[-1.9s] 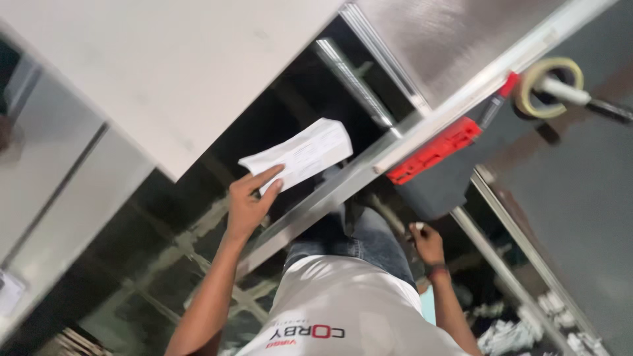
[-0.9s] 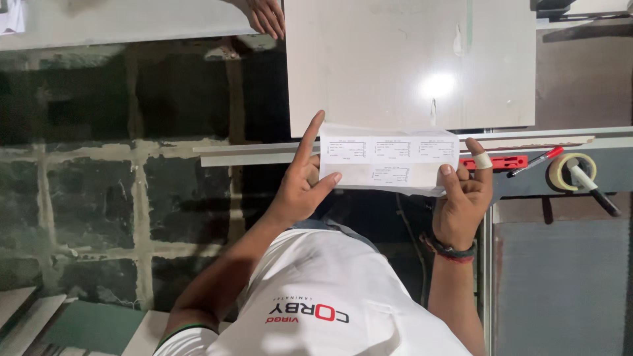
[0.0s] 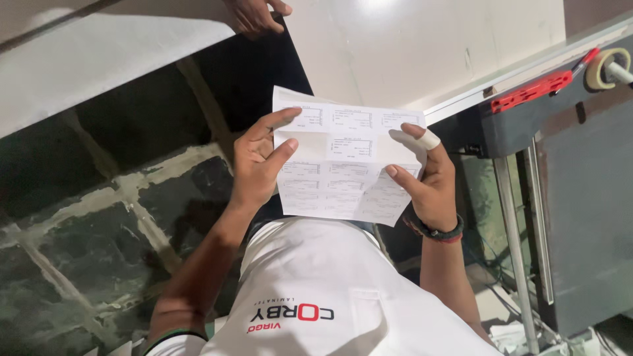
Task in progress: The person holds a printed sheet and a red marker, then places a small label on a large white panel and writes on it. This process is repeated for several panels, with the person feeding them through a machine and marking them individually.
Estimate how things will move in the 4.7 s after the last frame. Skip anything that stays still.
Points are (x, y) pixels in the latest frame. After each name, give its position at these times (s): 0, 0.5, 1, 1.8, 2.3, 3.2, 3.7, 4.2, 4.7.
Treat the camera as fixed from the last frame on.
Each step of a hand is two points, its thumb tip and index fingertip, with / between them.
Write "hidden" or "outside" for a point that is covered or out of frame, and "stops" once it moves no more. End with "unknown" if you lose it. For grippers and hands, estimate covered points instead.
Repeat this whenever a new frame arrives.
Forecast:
printed label sheet: (346, 158) (339, 161) (341, 164) (354, 160) (326, 164) (323, 165) (241, 127) (202, 136) (199, 147)
small white label: (351, 148) (343, 151) (346, 132) (363, 158) (346, 148) (343, 140) (448, 61) (449, 24) outside
left hand: (297, 144)/(297, 110) (293, 149)/(289, 105) (312, 155)/(297, 88) (310, 172)/(309, 123) (327, 161)/(331, 106) (317, 158)/(335, 119) (217, 150)/(199, 107) (176, 165)/(148, 122) (180, 173)/(157, 140)
right hand: (390, 169)/(408, 128) (382, 173)/(402, 137) (423, 142)/(429, 132) (396, 185)/(447, 153) (339, 166)/(355, 148) (351, 142)/(347, 137) (467, 52)/(461, 54) (459, 15)/(487, 14) outside

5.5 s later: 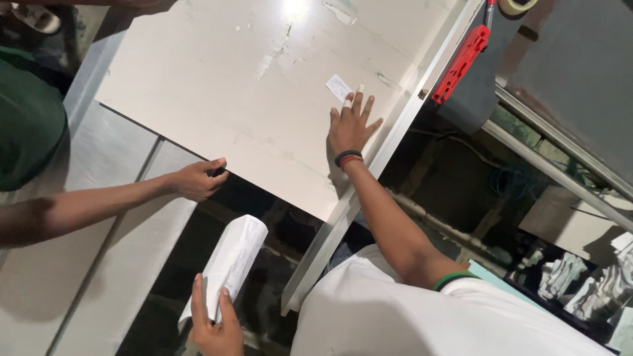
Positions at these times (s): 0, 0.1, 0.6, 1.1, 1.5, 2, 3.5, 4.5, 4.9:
printed label sheet: (229, 264) (226, 268) (213, 254) (251, 229) (261, 232) (209, 183) (269, 218) (233, 233) (234, 237)
red marker with grey barrel: (489, 15) (489, 15) (489, 15) (489, 15) (489, 15) (515, 2) (356, 101) (356, 98) (360, 98)
red marker cap: (486, 1) (486, 1) (486, 1) outside outside outside (267, 233) (226, 251) (226, 255)
left hand: (223, 291)/(198, 276) (221, 294)/(195, 278) (217, 278)/(200, 260) (248, 234)/(246, 218) (260, 230)/(258, 223) (242, 223)/(239, 197) (267, 247)/(261, 241) (229, 267)/(225, 261) (227, 270)/(223, 264)
right hand: (331, 102)/(347, 91) (322, 90)/(340, 73) (312, 91)/(325, 65) (301, 96)/(323, 71) (451, 57)/(448, 57) (494, 10)/(502, 8) (350, 83)/(354, 81) (356, 79)/(358, 82) (363, 77)/(364, 81)

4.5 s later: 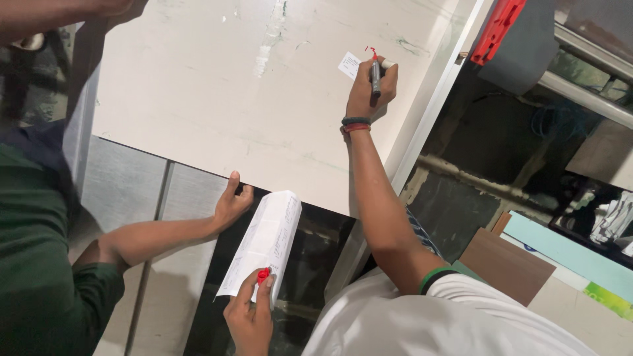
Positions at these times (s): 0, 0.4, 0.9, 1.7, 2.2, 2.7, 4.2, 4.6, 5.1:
printed label sheet: (265, 243) (267, 247) (266, 245) (293, 213) (308, 227) (398, 201) outside (541, 137) (447, 264)
red marker with grey barrel: (375, 78) (380, 77) (382, 81) (379, 253) (405, 271) (567, 168) hidden (591, 169) (479, 300)
red marker cap: (263, 275) (263, 278) (262, 276) (310, 271) (356, 294) (557, 138) hidden hidden (498, 309)
large white panel: (267, 84) (267, 84) (267, 84) (267, 84) (267, 84) (267, 84) (259, 62) (259, 84) (287, 139)
left hand: (268, 279)/(263, 272) (267, 282)/(262, 276) (268, 281)/(261, 274) (322, 256)/(309, 246) (359, 266)/(341, 253) (399, 244)/(402, 235) (340, 197)/(320, 149) (339, 194)/(327, 146) (339, 172)/(331, 129)
right hand: (372, 52)/(374, 55) (380, 48)/(382, 52) (385, 55)/(386, 58) (376, 243)/(359, 229) (389, 271)/(372, 259) (523, 172)/(494, 150) outside (577, 145)/(603, 142) (470, 281)/(489, 284)

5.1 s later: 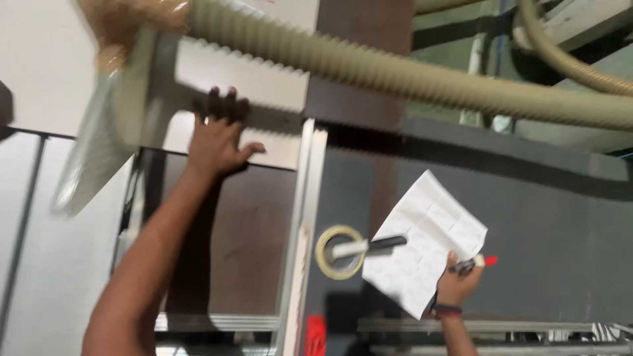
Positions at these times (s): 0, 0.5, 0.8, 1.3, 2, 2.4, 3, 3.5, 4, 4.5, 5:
printed label sheet: (423, 242) outside outside outside hidden hidden outside outside outside outside hidden
red marker with grey barrel: (469, 264) outside outside outside hidden outside outside hidden hidden hidden outside
red marker cap: (490, 261) outside outside outside hidden outside outside hidden hidden hidden outside
large white panel: (183, 74) (56, 323) outside hidden hidden hidden hidden hidden hidden hidden hidden
aluminium saw fence with grey carriage: (309, 331) (309, 331) (309, 331) (309, 331) (309, 331) outside outside outside outside outside outside
left hand: (267, 144)/(247, 97) (245, 326)/(243, 306) outside outside unknown
right hand: (453, 249)/(472, 248) outside outside outside unknown

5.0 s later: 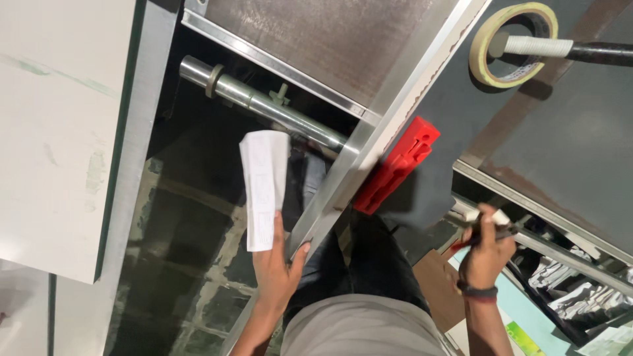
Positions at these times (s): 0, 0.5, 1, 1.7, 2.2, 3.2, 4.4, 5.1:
printed label sheet: (264, 186) (258, 190) (265, 181) (261, 180) (256, 179) (256, 181) (297, 174) (279, 166)
red marker with grey barrel: (492, 234) (492, 182) (472, 188) (466, 183) (467, 174) (465, 172) hidden hidden
red marker cap: (457, 247) (498, 148) (487, 157) (484, 155) (482, 145) (479, 141) hidden hidden
aluminium saw fence with grey carriage: (386, 160) (386, 161) (382, 167) (376, 159) (375, 150) (371, 143) (376, 159) (375, 157)
left hand: (309, 244)/(279, 213) (317, 239)/(276, 207) (317, 237)/(278, 200) (313, 238)/(275, 197) (316, 243)/(272, 197) (312, 241)/(271, 198) (288, 193)/(297, 184) (283, 184)/(285, 170)
right hand: (490, 220)/(479, 214) (485, 201)/(499, 169) (451, 196)/(476, 175) (441, 188)/(464, 175) (442, 181)/(464, 167) (440, 177)/(460, 162) (389, 172)/(381, 163) (395, 183)/(386, 169)

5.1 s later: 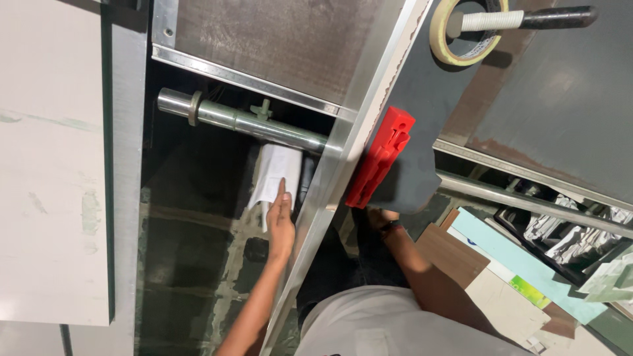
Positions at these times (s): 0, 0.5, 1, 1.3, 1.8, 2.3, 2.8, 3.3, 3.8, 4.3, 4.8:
printed label sheet: (277, 178) (297, 186) (294, 217) (291, 215) (232, 298) outside outside outside outside (258, 304) (261, 293)
red marker with grey barrel: hidden hidden hidden hidden (440, 224) outside outside outside (331, 312) (300, 326) (324, 305)
red marker cap: hidden hidden hidden hidden (429, 217) hidden hidden hidden hidden (279, 308) (309, 282)
left hand: (285, 194)/(283, 180) (297, 220)/(301, 203) (299, 233)/(308, 229) (295, 227)/(302, 219) (245, 334)/(234, 327) outside outside outside outside (230, 305)/(190, 299) (234, 300)/(216, 284)
right hand: (389, 171)/(377, 159) (386, 156)/(374, 149) (390, 148)/(380, 145) (387, 143)/(378, 143) (425, 220)/(427, 215) outside outside outside/(331, 337) (313, 319)/(299, 294) (296, 326)/(283, 323) (311, 303)/(304, 295)

